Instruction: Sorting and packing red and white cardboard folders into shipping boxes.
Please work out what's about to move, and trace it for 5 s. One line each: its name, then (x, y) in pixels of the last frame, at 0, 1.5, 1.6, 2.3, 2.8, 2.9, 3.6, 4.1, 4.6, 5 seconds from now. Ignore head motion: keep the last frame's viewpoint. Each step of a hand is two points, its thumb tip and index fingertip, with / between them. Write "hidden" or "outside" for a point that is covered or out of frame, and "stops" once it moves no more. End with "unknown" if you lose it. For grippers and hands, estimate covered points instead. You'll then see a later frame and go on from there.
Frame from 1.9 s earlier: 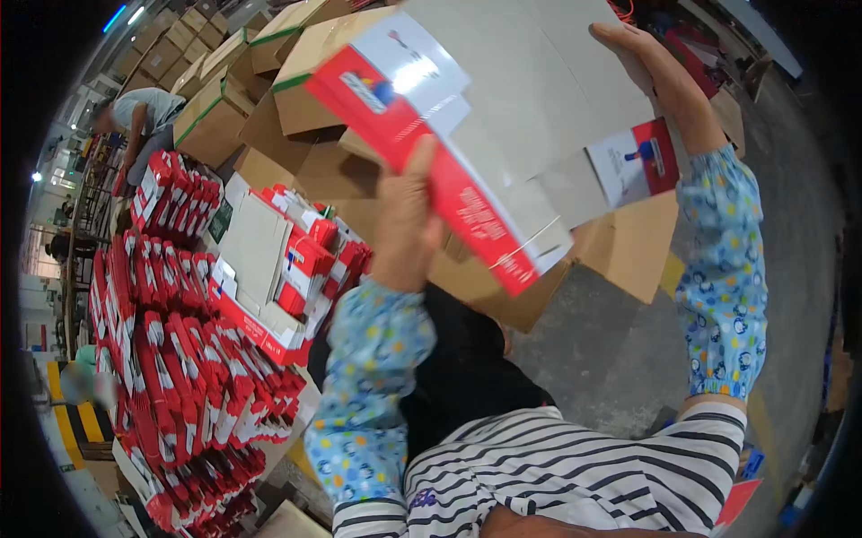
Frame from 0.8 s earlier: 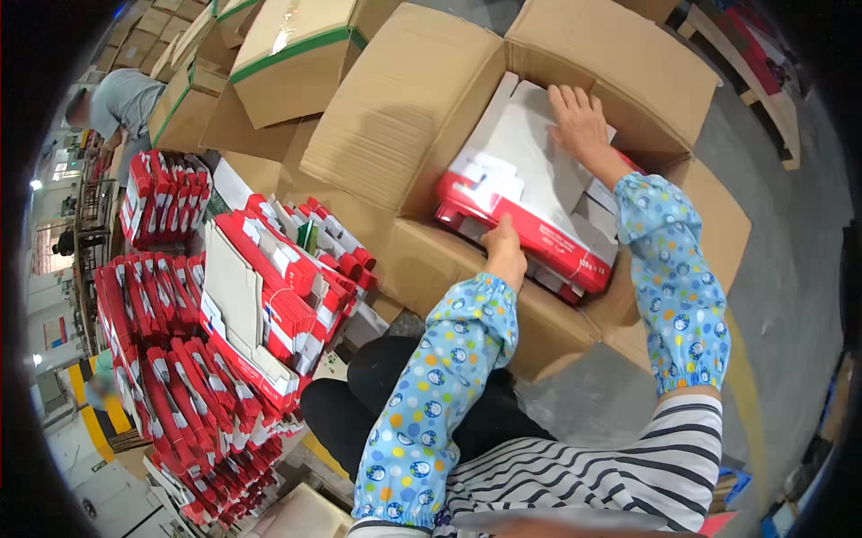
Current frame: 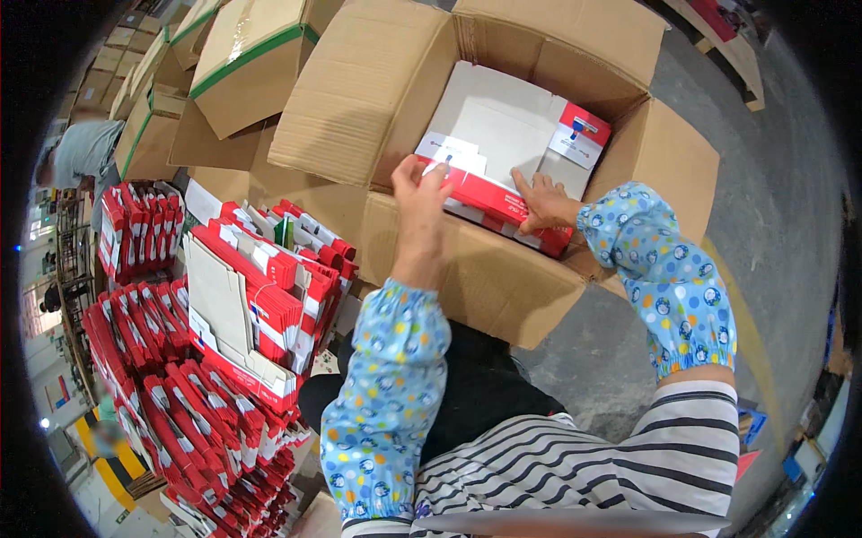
red and white flat carton bundle: (509, 145) (528, 127) (519, 139) (518, 149) (512, 150) (507, 148) (509, 141) (491, 172) (515, 159) (515, 159)
red and white flat carton bundle: (267, 303) (267, 303) (267, 303) (267, 303) (267, 303) (267, 303) (267, 303) (267, 303) (284, 280) (281, 288)
left hand: (439, 164)/(416, 159) (296, 437)/(295, 431) (306, 439)/(304, 434) (344, 455)/(343, 452) (336, 425)/(334, 422) (335, 422)/(333, 419) (345, 423)/(343, 422) (320, 448)/(325, 446) (274, 337)/(283, 336) (272, 348)/(270, 353)
right hand: (523, 237)/(515, 172) (572, 148)/(576, 133) (560, 108)/(568, 95) (510, 72)/(532, 66) (513, 74)/(525, 91) (508, 80)/(523, 91) (528, 126)/(534, 121) (466, 116)/(471, 108) (286, 235)/(296, 212) (276, 259)/(291, 232)

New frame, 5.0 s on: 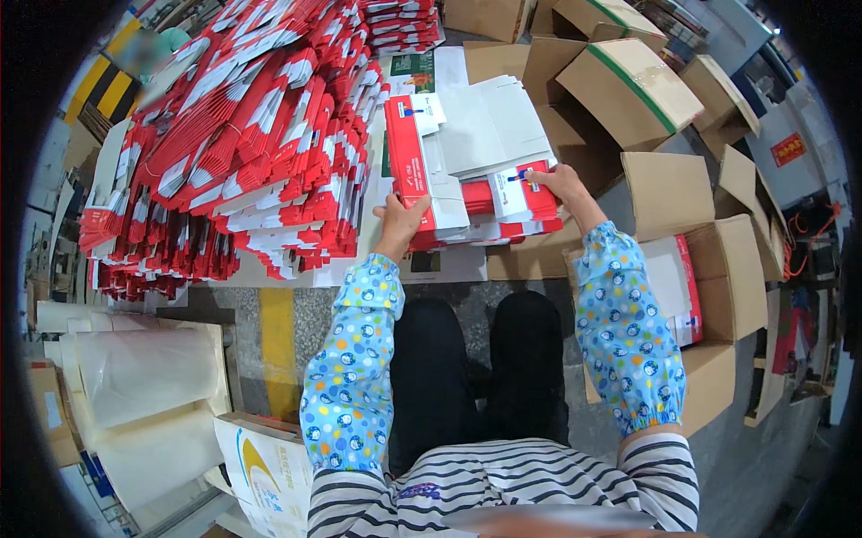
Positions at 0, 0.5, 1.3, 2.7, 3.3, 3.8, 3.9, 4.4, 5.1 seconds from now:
red and white flat carton bundle: (455, 145) (440, 150) (416, 251) (427, 422) (450, 423) (485, 461) (517, 420) (405, 379) (436, 395)
red and white flat carton bundle: (512, 188) (495, 182) (676, 149) (428, 359) (443, 358) (466, 363) (496, 315) (337, 179) (416, 324)
left hand: (430, 199)/(397, 196) (415, 198)/(416, 197) (450, 301)/(422, 284) (396, 418)/(421, 412) (405, 409)/(427, 403) (395, 408)/(424, 373) (388, 390)/(410, 346) (288, 364)/(262, 276) (396, 397)/(384, 361)
right hand: (526, 174)/(540, 176) (505, 168)/(509, 167) (691, 227)/(718, 207) (491, 446)/(484, 433) (496, 446)/(491, 432) (636, 378)/(641, 350) (664, 369)/(662, 352) (529, 263)/(554, 216) (593, 356)/(645, 291)

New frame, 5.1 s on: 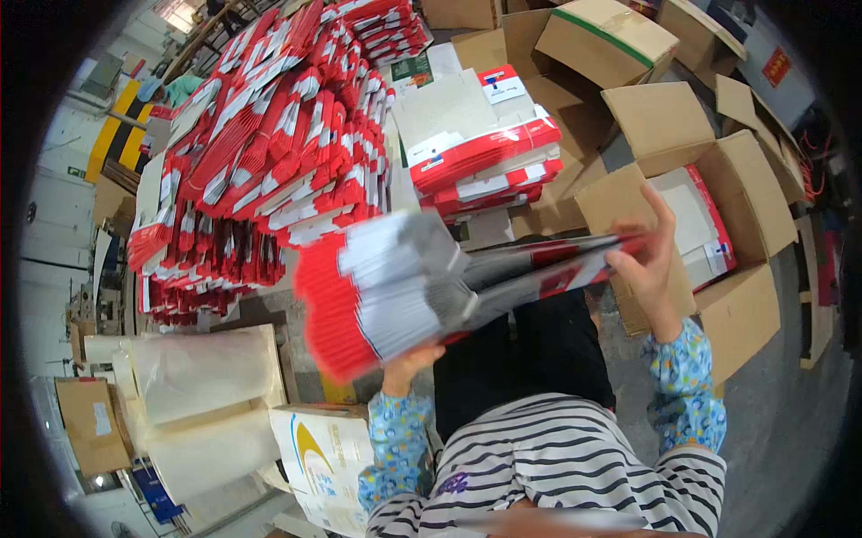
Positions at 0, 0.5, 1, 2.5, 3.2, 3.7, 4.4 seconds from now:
red and white flat carton bundle: (451, 299) (429, 365) (408, 361) (490, 289) (521, 278) (527, 276) (507, 287)
red and white flat carton bundle: (438, 256) (420, 330) (401, 332) (462, 295) (475, 290) (478, 292) (471, 298)
left hand: (436, 345)/(422, 312) (426, 358)/(407, 325) (401, 374)/(377, 341) (465, 299)/(453, 297) (468, 198)/(434, 191) (474, 256)/(444, 229) (483, 304)/(447, 267)
right hand: (607, 255)/(644, 185) (582, 299)/(594, 272) (562, 294)/(578, 247) (505, 317)/(497, 281) (483, 211)/(498, 187) (521, 229)/(522, 205) (532, 279)/(516, 265)

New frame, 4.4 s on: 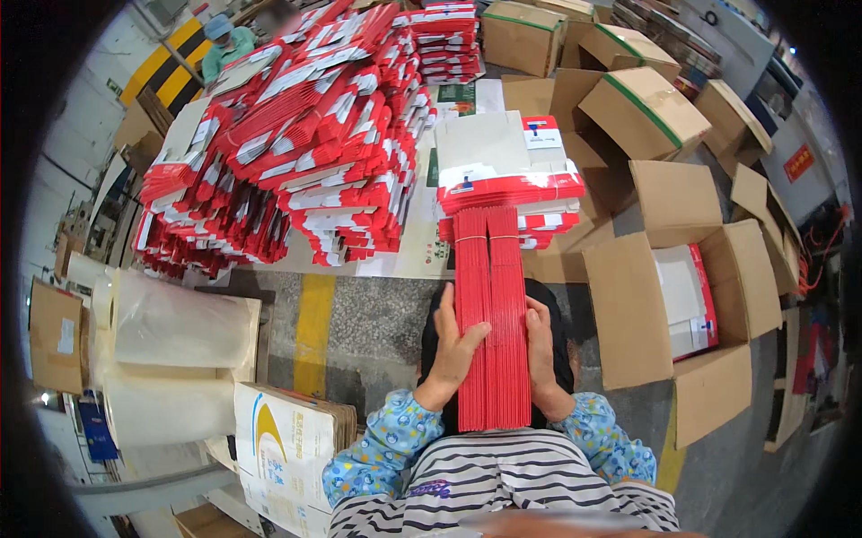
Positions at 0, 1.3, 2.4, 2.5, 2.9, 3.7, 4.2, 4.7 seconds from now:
left hand: (484, 326)/(457, 286) (507, 370)/(514, 342) (509, 373)/(517, 336) (510, 372)/(519, 334) (512, 373)/(524, 334) (515, 371)/(520, 336) (512, 370)/(514, 336) (513, 371)/(521, 335)
right hand: (533, 313)/(519, 299) (548, 353)/(546, 337) (561, 359)/(561, 335) (562, 359)/(558, 338) (524, 371)/(533, 348) (522, 370)/(535, 344) (549, 362)/(550, 340) (524, 371)/(537, 344)

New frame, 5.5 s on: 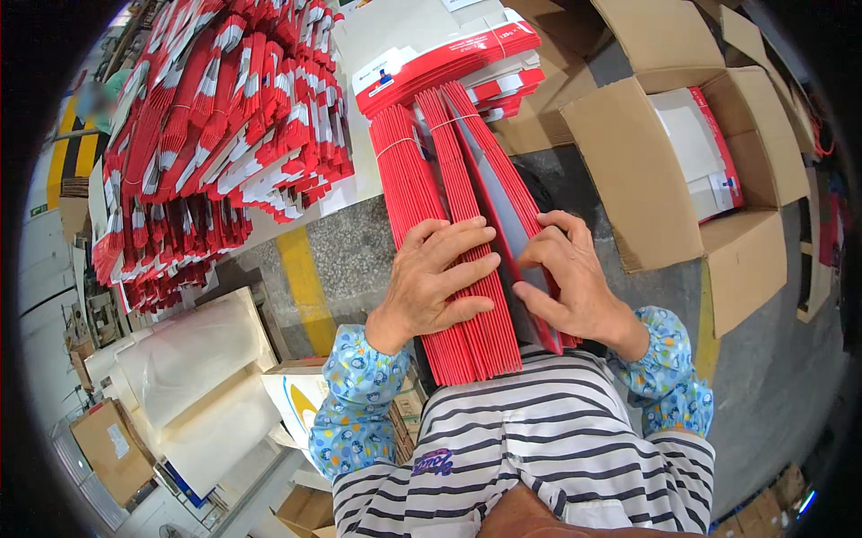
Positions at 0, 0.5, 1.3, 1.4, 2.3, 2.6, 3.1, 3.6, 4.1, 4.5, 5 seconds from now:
red and white flat carton bundle: (490, 222) (493, 222) (495, 222) (495, 223) (500, 221) (500, 221) (504, 220) (506, 219) (508, 217) stops
left hand: (496, 307)/(493, 261) (497, 306)/(492, 258) (496, 305)/(485, 266) (496, 306)/(485, 265) (496, 305)/(488, 259) (494, 301)/(486, 257) (496, 298)/(490, 258) (496, 299)/(490, 256) (493, 299)/(486, 260) (497, 297)/(490, 253) (500, 299)/(473, 267)
right hand: (525, 288)/(525, 266) (518, 297)/(525, 275) (511, 302)/(518, 265) (510, 303)/(516, 265) (503, 309)/(516, 267) (520, 294)/(517, 267) (506, 307)/(517, 267) (516, 304)/(519, 262) (528, 293)/(524, 273) (525, 289)/(526, 266) (518, 299)/(527, 275)

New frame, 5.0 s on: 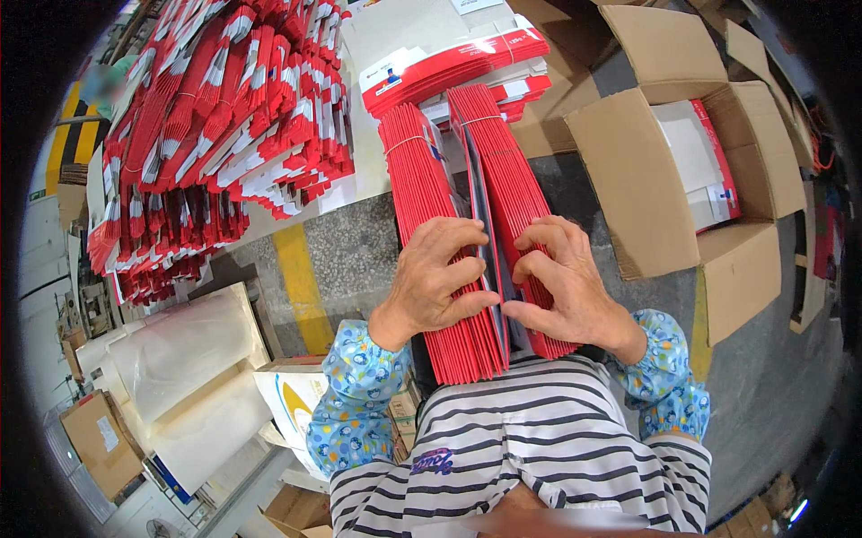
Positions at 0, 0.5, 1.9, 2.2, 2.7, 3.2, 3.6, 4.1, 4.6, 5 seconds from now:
left hand: (502, 303)/(475, 271) (495, 272)/(493, 251) (469, 245)/(424, 184) (458, 248)/(417, 188) (467, 247)/(422, 185) (462, 247)/(420, 186) (464, 248)/(423, 187) (461, 248)/(423, 188) (465, 245)/(426, 185) (466, 243)/(427, 186)
right hand: (519, 304)/(529, 280) (521, 299)/(530, 290) (505, 311)/(491, 286) (510, 309)/(520, 286) (495, 322)/(468, 289) (497, 319)/(485, 288) (491, 314)/(481, 278) (495, 314)/(491, 281) (489, 320)/(460, 281) (487, 321)/(464, 286)

